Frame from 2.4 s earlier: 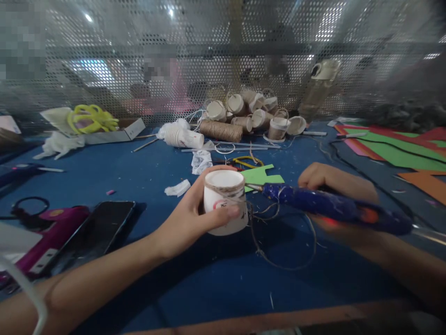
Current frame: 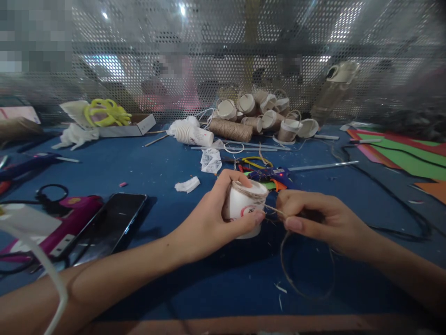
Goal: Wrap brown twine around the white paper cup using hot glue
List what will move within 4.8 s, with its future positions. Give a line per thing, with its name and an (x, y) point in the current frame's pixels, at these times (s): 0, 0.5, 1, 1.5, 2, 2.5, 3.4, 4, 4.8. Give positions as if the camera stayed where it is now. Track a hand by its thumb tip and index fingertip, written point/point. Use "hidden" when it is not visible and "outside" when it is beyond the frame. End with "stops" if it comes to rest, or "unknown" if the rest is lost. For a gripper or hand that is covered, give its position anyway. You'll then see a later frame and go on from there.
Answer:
white paper cup: (245, 207) (245, 209) (248, 213) (250, 217) (254, 223) (255, 226) (255, 226) (256, 229) (255, 234)
left hand: (267, 212)/(249, 192) (267, 213)/(249, 192) (270, 215)/(251, 195) (273, 218)/(255, 197) (278, 227)/(257, 200) (278, 229)/(257, 202) (280, 230)/(258, 203) (280, 236)/(260, 209) (281, 235)/(262, 209)
right hand: (284, 222)/(294, 234) (284, 220)/(294, 231) (282, 215)/(292, 227) (285, 213)/(293, 224) (287, 214)/(294, 224) (284, 213)/(289, 223) (281, 211)/(286, 222) (275, 218)/(286, 229) (279, 220)/(277, 217)

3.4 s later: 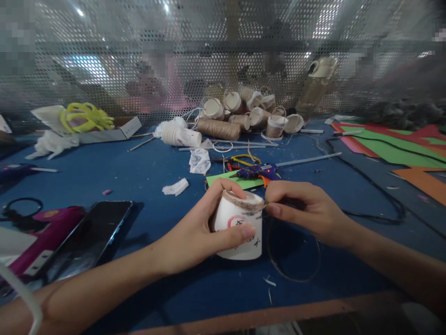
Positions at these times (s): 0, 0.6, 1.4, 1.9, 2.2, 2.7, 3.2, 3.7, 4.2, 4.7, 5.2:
white paper cup: (239, 225) (239, 228) (240, 233) (242, 237) (243, 237) (242, 227) (238, 218) (237, 217) (238, 220) (248, 240) (250, 253)
blue hot glue gun: (261, 172) (261, 172) (261, 172) (261, 172) (261, 172) (261, 172) (261, 172) (261, 172) (261, 172) (264, 171) (267, 163)
brown twine strand: (269, 233) (269, 237) (263, 244) (264, 251) (265, 253) (266, 253) (265, 233) (268, 229) (269, 188) (271, 197) (270, 198)
left hand: (261, 226)/(242, 202) (261, 233)/(244, 207) (264, 232)/(247, 207) (265, 237)/(251, 211) (266, 240)/(252, 212) (266, 239)/(251, 194) (260, 219)/(248, 186) (253, 210)/(241, 184) (256, 215)/(244, 186) (265, 262)/(265, 208) (253, 302)/(276, 222)
right hand: (264, 208)/(270, 218) (259, 215)/(271, 225) (264, 216)/(261, 213) (267, 220)/(264, 220) (267, 220)/(268, 221) (262, 220)/(264, 217) (260, 211)/(266, 208) (265, 210)/(269, 218) (276, 179)/(272, 179) (271, 179)/(281, 184) (274, 168)/(285, 174)

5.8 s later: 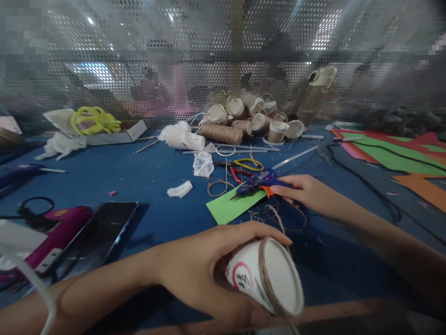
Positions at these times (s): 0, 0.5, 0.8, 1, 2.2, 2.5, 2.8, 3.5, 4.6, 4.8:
white paper cup: (265, 279) (267, 283) (266, 281) (265, 277) (244, 224) (243, 220) (241, 214) (226, 193) (230, 202) (230, 202)
blue hot glue gun: (261, 181) (264, 177) (265, 176) (271, 170) (314, 147) (328, 158) (312, 167) hidden (333, 202) (333, 203)
brown twine strand: (277, 216) (277, 216) (277, 216) (276, 214) (284, 219) (282, 221) (279, 219) (262, 211) (270, 215) (270, 216)
notched green paper piece: (233, 205) (234, 199) (235, 198) (237, 187) (251, 179) stops
left hand: (246, 334)/(291, 245) outside/(295, 257) outside/(294, 250) outside/(292, 248) (248, 218)/(254, 189) (251, 217)/(254, 188) (252, 211)/(252, 187) (231, 184)/(232, 165) (230, 195)/(240, 170) (232, 195)/(240, 169)
right hand: (268, 189)/(278, 200) (270, 186)/(273, 188) (272, 186)/(271, 183) (276, 180)/(274, 177) (296, 162)/(302, 171) (293, 171)/(296, 173) (281, 184)/(274, 180) unknown

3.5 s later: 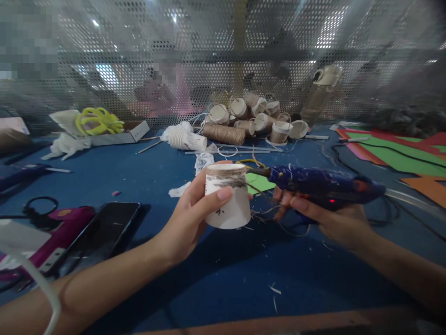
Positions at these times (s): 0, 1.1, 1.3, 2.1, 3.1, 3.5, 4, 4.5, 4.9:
white paper cup: (227, 195) (232, 204) (231, 205) (232, 205) stops
blue hot glue gun: hidden (343, 207) (342, 207) (343, 210) (344, 212) (344, 213) (343, 213) (343, 214) (344, 217)
brown twine strand: (265, 214) (273, 219) (272, 219) stops
left hand: (232, 186)/(233, 166) (232, 198)/(241, 172) (233, 197)/(242, 171) (237, 199)/(243, 173) (242, 199)/(244, 172) (241, 200)/(244, 172) (241, 199)/(244, 174) (243, 199)/(244, 175) (248, 205)/(248, 179)

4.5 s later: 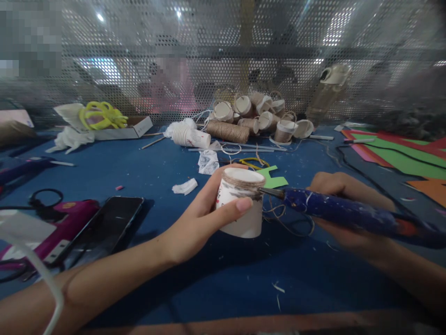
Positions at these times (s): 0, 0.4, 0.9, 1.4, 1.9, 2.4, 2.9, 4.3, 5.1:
blue hot glue gun: (353, 214) (353, 218) (355, 217) (354, 218) (353, 221) (352, 218) (353, 220) (348, 220) (345, 220)
left hand: (251, 197)/(251, 172) (256, 203)/(255, 177) (251, 200)/(250, 174) (256, 198)/(251, 173) (260, 200)/(247, 173) (257, 197)/(244, 170) (250, 197)/(246, 172) (256, 202)/(244, 174) (258, 204)/(248, 177)

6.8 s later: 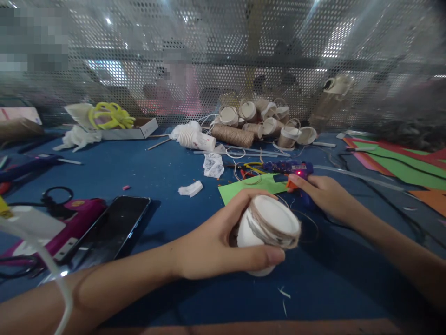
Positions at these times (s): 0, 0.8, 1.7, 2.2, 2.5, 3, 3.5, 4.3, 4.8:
white paper cup: (267, 234) (254, 214) (255, 218) (258, 227) (261, 229) stops
blue hot glue gun: (293, 171) (280, 179) stops
brown twine strand: (301, 216) (283, 219) (284, 215) (286, 215) (287, 216) (286, 219) (285, 221) stops
left hand: (289, 268)/(278, 208) (274, 217)/(260, 184) (274, 215)/(256, 194) (279, 222)/(258, 201) (280, 224)/(260, 202) (283, 230)/(262, 206) (282, 234)/(265, 208) (277, 223)/(269, 213) (278, 225)/(267, 214)
right hand: (286, 178)/(305, 198) (297, 236)/(291, 241) (297, 225)/(290, 233) (296, 219)/(294, 231) (292, 218)/(298, 233) (289, 220)/(299, 238) (287, 222)/(297, 239) (285, 223)/(300, 241) (283, 228)/(299, 245)

